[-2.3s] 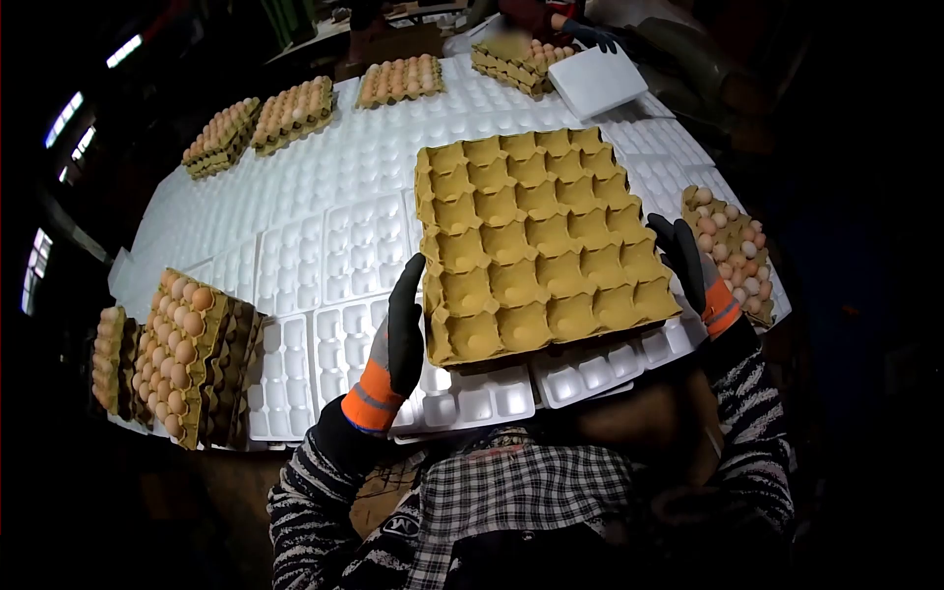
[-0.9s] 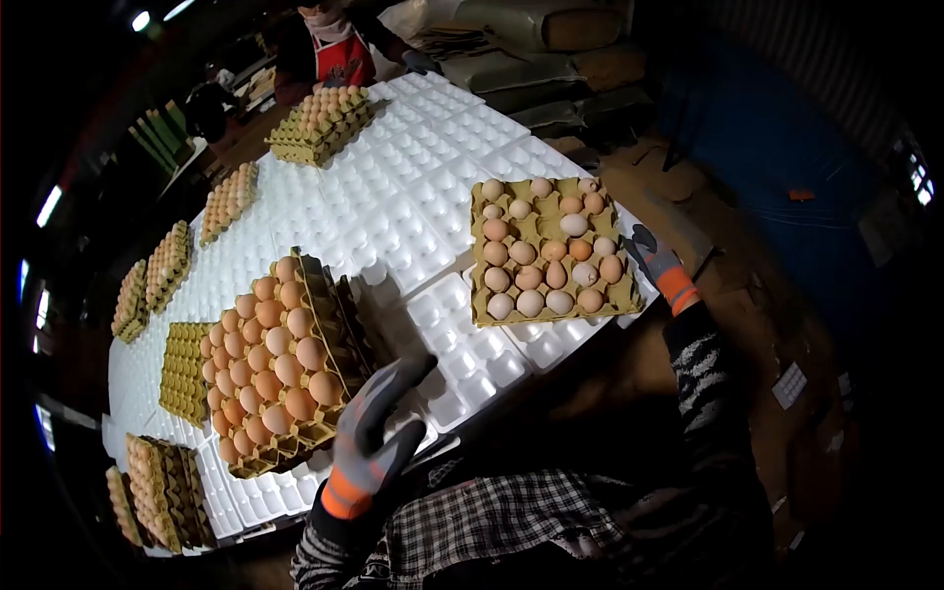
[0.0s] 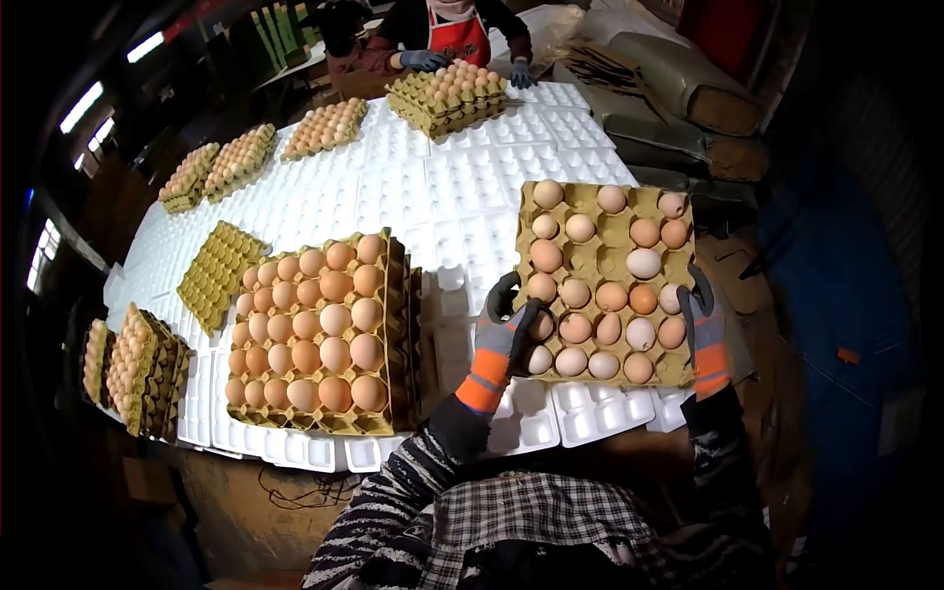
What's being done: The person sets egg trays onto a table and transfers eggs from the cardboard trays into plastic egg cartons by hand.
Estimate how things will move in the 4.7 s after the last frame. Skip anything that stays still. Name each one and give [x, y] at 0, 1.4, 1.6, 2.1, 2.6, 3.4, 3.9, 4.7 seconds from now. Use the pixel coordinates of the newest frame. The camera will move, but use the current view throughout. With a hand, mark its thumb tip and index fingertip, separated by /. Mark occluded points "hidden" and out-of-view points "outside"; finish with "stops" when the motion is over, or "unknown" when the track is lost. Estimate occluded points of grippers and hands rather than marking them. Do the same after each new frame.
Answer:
cardboard tray partly filled with mixed eggs: [606, 280] [468, 216] stops
white plastic egg carton: [605, 409] [678, 366] [673, 345] [669, 340] stops
white plastic egg carton: [516, 413] [603, 365] [600, 360] [588, 366] [588, 350] stops
handful of eggs: hidden hidden hidden [365, 351] [389, 366] [390, 309] [616, 311] [631, 308]
left hand: [536, 304]/[518, 280] [597, 463]/[616, 414] [589, 450]/[606, 405] [640, 438]/[658, 395] [634, 434]/[650, 395] [628, 441]/[646, 402] [639, 429]/[653, 390] [635, 428]/[658, 391]
right hand: [677, 290]/[684, 267] [666, 390]/[671, 352] [653, 366]/[661, 335] [664, 351]/[661, 332] [380, 428]/[357, 382] [373, 322]/[361, 289] [616, 330]/[629, 294] [631, 307]/[625, 298]

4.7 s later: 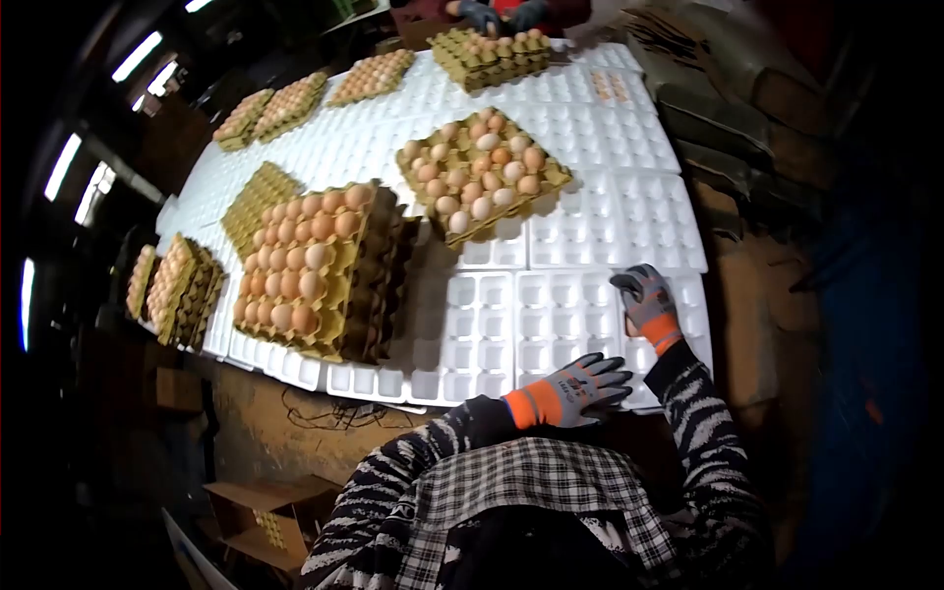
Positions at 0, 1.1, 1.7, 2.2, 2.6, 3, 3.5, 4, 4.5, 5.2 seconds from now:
handful of eggs: [634, 292] hidden hidden [638, 315] stops
handful of eggs: [292, 302] [291, 287] [304, 256] [405, 395] [434, 389] [431, 373] stops
handful of eggs: [310, 288] [325, 278] [329, 251] [509, 380] [498, 359] [495, 360] [490, 373] stops
handful of eggs: hidden hidden hidden hidden hidden [308, 223] [292, 236] [316, 206] [330, 191] [313, 229]
handful of eggs: hidden hidden hidden hidden hidden [348, 211] [345, 224] [325, 215] [372, 192] [497, 318]
left hand: [595, 422]/[631, 390] [279, 299]/[283, 267] [288, 264]/[298, 248] [397, 416]/[401, 385] [426, 402]/[431, 371] [441, 364]/[432, 329] [273, 247]/[276, 216] [306, 216]/[313, 199] [331, 206]/[335, 190] [318, 254]/[313, 212]
right hand: [627, 290]/[624, 279] [307, 302]/[313, 268] [313, 252]/[310, 240] [503, 396]/[487, 374] [463, 361]/[452, 343] [449, 334]/[439, 314] [336, 235]/[336, 211] [314, 228]/[307, 198] [362, 209]/[366, 179] [497, 331]/[494, 302]

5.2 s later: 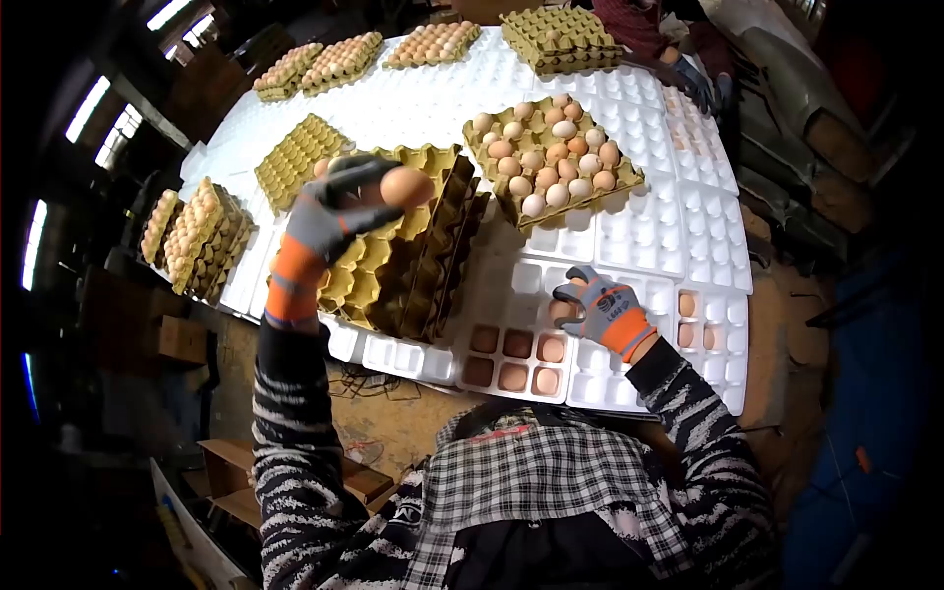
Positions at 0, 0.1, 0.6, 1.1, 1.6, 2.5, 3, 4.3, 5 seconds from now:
handful of eggs: [401, 187] [470, 276] [490, 309] hidden hidden hidden [481, 294] [481, 294] hidden
handful of eggs: [562, 310] [558, 313] [524, 275] hidden hidden hidden [549, 301] [549, 301] hidden
handful of eggs: hidden hidden hidden [295, 275] [296, 283] [265, 270] [298, 348] [570, 383] hidden
handful of eggs: hidden hidden hidden [327, 228] [320, 219] [288, 245] [588, 320] [601, 383] hidden
handful of eggs: hidden hidden hidden hidden hidden hidden hidden [287, 208] [267, 201]
left hand: [401, 217]/[400, 169] [461, 294]/[468, 245] [497, 332]/[501, 295] [500, 328]/[512, 290] [296, 294]/[294, 265] [270, 280]/[269, 253] [323, 378]/[294, 329] [388, 279]/[399, 239] [287, 199]/[291, 176]
right hand: [563, 324]/[562, 294] [556, 313]/[551, 286] [518, 276]/[510, 258] [513, 227]/[504, 204] [333, 218]/[313, 215] [300, 239]/[294, 226] [592, 344]/[577, 304] [553, 253]/[540, 211] [338, 153]/[349, 136]

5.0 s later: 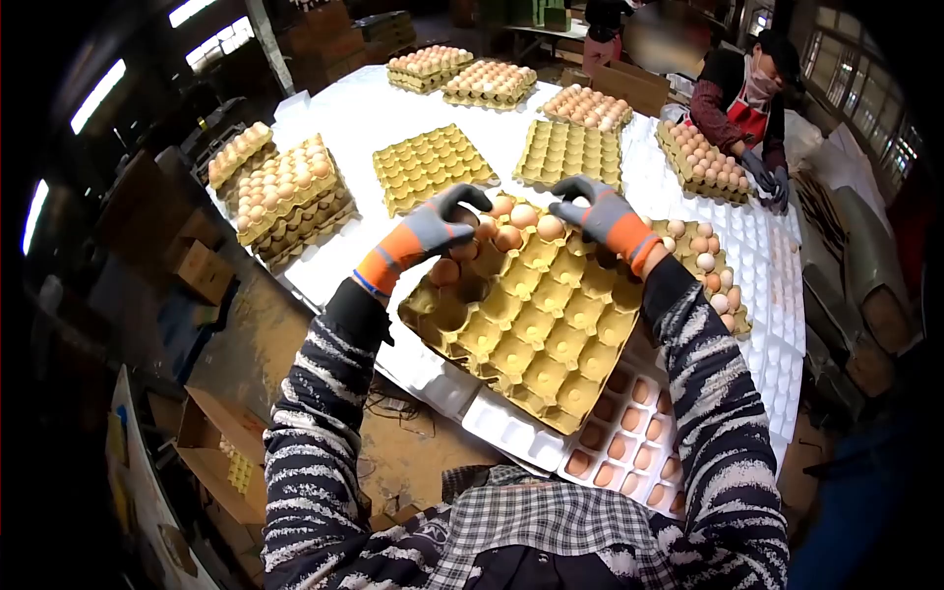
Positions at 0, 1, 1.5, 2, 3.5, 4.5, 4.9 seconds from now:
handful of eggs: [466, 229] [494, 210] [695, 468] [725, 468] hidden hidden [745, 442]
handful of eggs: [552, 226] [688, 257] [723, 507] [759, 501] hidden hidden [763, 459]
brown egg: hidden hidden hidden hidden [447, 267] [542, 453] [718, 493]
handful of eggs: hidden hidden hidden hidden [476, 238] [705, 344] [726, 519]
left hand: [479, 234]/[488, 208] [497, 205]/[498, 191] [659, 486]/[683, 440] [708, 483]/[727, 468] [455, 276]/[447, 253] [524, 471]/[531, 426] [714, 506]/[724, 480]
right hand: [553, 212]/[559, 196] [700, 223]/[657, 232] [712, 511]/[722, 493] [744, 504]/[760, 482] [505, 236]/[480, 220] [720, 349]/[696, 322] [731, 523]/[739, 506]

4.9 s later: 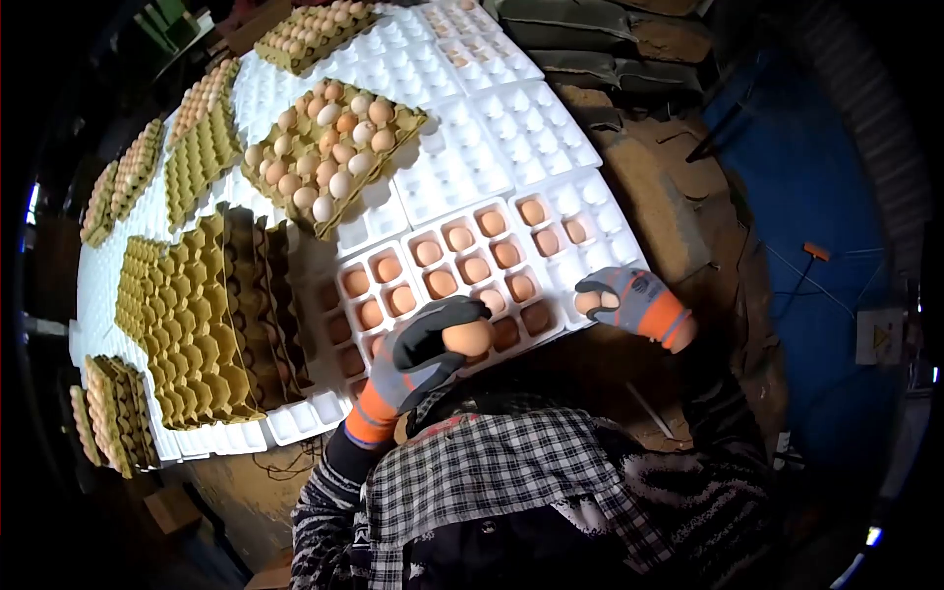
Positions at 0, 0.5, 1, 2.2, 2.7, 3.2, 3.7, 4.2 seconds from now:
cardboard egg tray: [192, 322] [192, 322] [193, 340] [136, 287] stops
handful of eggs: hidden hidden hidden [277, 381] [277, 376] [266, 335] [248, 304] [361, 322]
handful of eggs: hidden hidden hidden [315, 369] [296, 379] [271, 341] [249, 307] [445, 187]
left hand: [467, 363]/[470, 312] [536, 318]/[551, 271] [242, 421]/[213, 379] [131, 340]/[129, 321] [240, 427]/[219, 395] [223, 389]/[206, 357] [208, 355]/[199, 324] [334, 372]/[306, 327]
right hand: [591, 311]/[586, 286] [629, 270]/[633, 244] [586, 259]/[598, 219] [364, 333]/[342, 300] [264, 420]/[237, 385] [244, 379]/[225, 346] [227, 343]/[223, 306] [430, 204]/[441, 175]

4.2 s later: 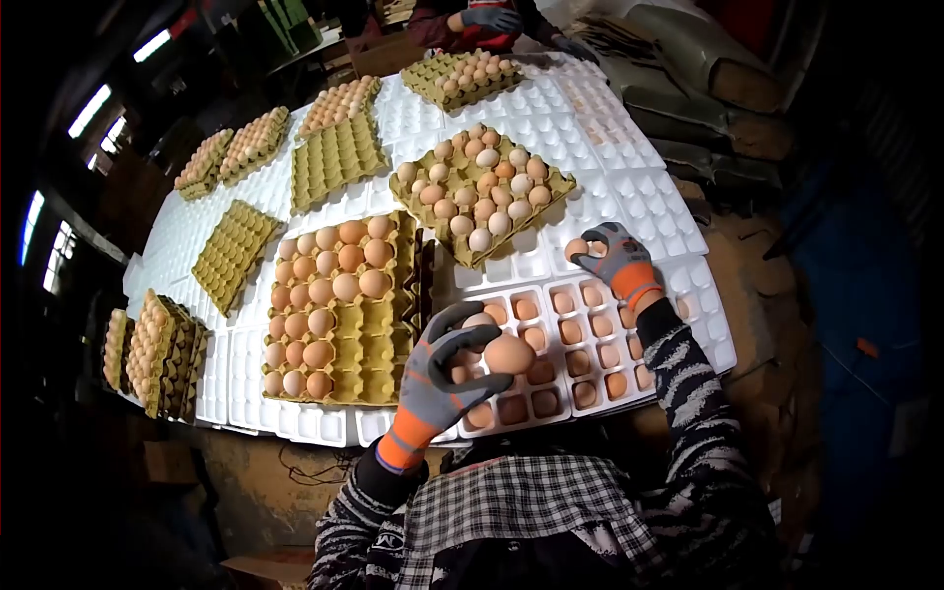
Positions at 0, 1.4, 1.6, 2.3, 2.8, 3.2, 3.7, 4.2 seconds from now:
handful of eggs: [494, 348] [557, 243] hidden hidden hidden hidden hidden hidden
handful of eggs: hidden hidden [341, 271] [342, 256] [346, 231] [456, 258] [579, 197] [593, 170]
handful of eggs: hidden hidden [370, 261] [374, 250] [378, 223] [618, 235] [615, 205] hidden
left hand: [502, 376]/[488, 330] [552, 253]/[563, 230] [440, 286]/[443, 258] [352, 272]/[344, 245] [340, 239]/[346, 218] [476, 292]/[477, 241] [580, 206]/[589, 191] [600, 181]/[600, 171]
right hand: [577, 260]/[587, 237] [583, 208]/[582, 183] [495, 228]/[484, 189] [374, 263]/[380, 233] [384, 234]/[387, 206] [614, 250]/[617, 225] [610, 203]/[605, 190] [645, 183]/[661, 164]

